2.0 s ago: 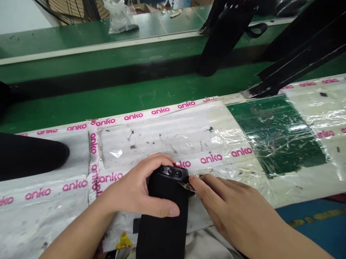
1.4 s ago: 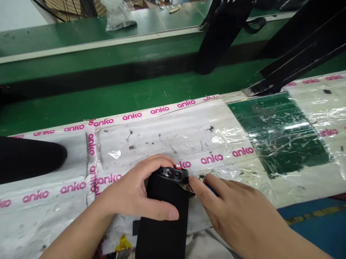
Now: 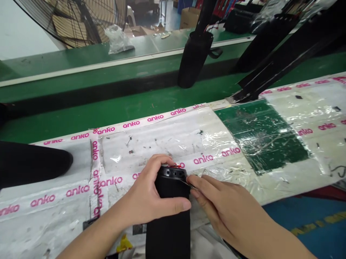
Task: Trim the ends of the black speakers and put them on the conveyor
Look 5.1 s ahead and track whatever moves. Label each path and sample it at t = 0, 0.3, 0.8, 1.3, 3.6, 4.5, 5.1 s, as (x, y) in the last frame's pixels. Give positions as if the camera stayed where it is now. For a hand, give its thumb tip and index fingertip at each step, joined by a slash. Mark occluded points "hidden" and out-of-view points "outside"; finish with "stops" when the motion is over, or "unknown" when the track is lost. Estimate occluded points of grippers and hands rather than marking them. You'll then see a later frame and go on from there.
black cylindrical speaker: (169, 217) (170, 217) (170, 213) (171, 218) (168, 243) (167, 218) (166, 215)
blue utility knife: (194, 187) (191, 188) (196, 189) (200, 191) hidden (191, 191) (207, 199)
left hand: (189, 204)/(174, 165) (189, 203)/(177, 169) (185, 204)/(179, 173) (191, 209)/(183, 180) (179, 219)/(167, 181) (189, 215)/(179, 179) (184, 214)/(176, 181)
right hand: (200, 188)/(186, 182) (208, 191)/(187, 183) (202, 189)/(189, 179) (223, 197)/(198, 189) unknown

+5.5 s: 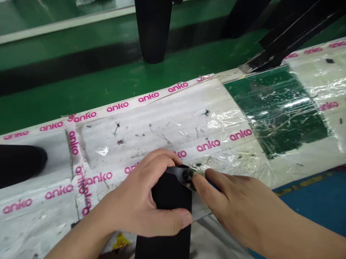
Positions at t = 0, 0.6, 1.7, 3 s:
black cylindrical speaker: (165, 219) (177, 248) (209, 220) (249, 195)
blue utility knife: (195, 186) hidden (252, 203) (289, 179)
left hand: (188, 218)/(178, 177) (193, 203)/(189, 172) (194, 207)/(175, 157) (241, 184)/(198, 153)
right hand: (217, 200)/(189, 180) (226, 187)/(199, 177) (232, 197)/(222, 179) (271, 172)/(261, 158)

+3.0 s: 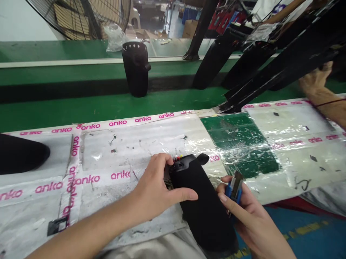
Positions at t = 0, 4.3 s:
black cylindrical speaker: (203, 205) (71, 91)
black cylindrical speaker: (136, 69) (129, 198)
blue utility knife: (232, 196) (189, 167)
left hand: (196, 193)/(171, 167) (129, 212)/(130, 144)
right hand: (219, 187)/(220, 179) (188, 166)/(187, 157)

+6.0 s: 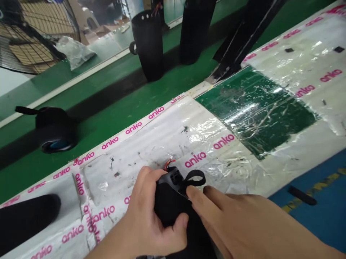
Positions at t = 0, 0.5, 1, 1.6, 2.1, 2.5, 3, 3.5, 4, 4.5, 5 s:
black cylindrical speaker: (184, 222) (176, 216) (175, 218) (161, 233) (159, 229) (159, 225) (161, 232) (159, 230) (158, 230) (159, 235) (163, 236)
left hand: (181, 210)/(173, 176) (179, 211)/(168, 175) (179, 212)/(167, 176) (170, 215)/(163, 185) (172, 220)/(163, 185) (176, 227)/(162, 188) (178, 222)/(164, 190) (176, 224)/(163, 188) (175, 223)/(164, 188) (173, 216)/(161, 191) (168, 212)/(160, 187)

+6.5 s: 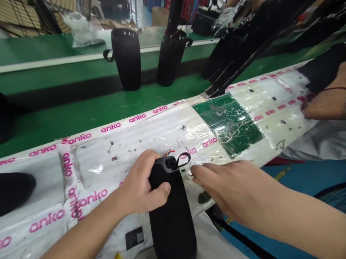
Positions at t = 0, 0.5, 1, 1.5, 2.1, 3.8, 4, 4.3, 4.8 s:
black cylindrical speaker: (171, 210) (194, 202) (178, 201) (151, 203) (153, 197) (165, 218) (163, 218) (165, 208) (190, 206)
blue utility knife: hidden (227, 195) (210, 199) (192, 185) (186, 187) (185, 187) (196, 188) (235, 194) (222, 187)
left hand: (171, 180)/(165, 167) (174, 187)/(172, 153) (174, 186)/(169, 166) (156, 190)/(161, 171) (157, 191)/(161, 170) (165, 195)/(166, 175) (162, 193)/(162, 173) (162, 186)/(160, 169) (178, 192)/(169, 160)
right hand: (209, 182)/(201, 185) (206, 186)/(204, 179) (202, 197)/(191, 185) (199, 185)/(181, 174) (199, 191)/(178, 176) (209, 195)/(199, 189) unknown

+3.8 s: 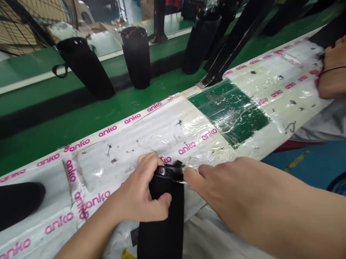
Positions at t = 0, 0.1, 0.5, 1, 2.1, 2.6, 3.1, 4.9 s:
black cylindrical speaker: (162, 216) (160, 216) (162, 206) (187, 202) (163, 210) (163, 209) (163, 213) (15, 114)
blue utility knife: (183, 183) (193, 183) (232, 186) (220, 181) (188, 181) (201, 180) hidden hidden
left hand: (162, 193)/(161, 173) (159, 191)/(157, 172) (159, 184)/(156, 167) (174, 189)/(163, 158) (171, 198)/(170, 165) (170, 197)/(168, 164) (170, 194)/(168, 163) (10, 94)/outside

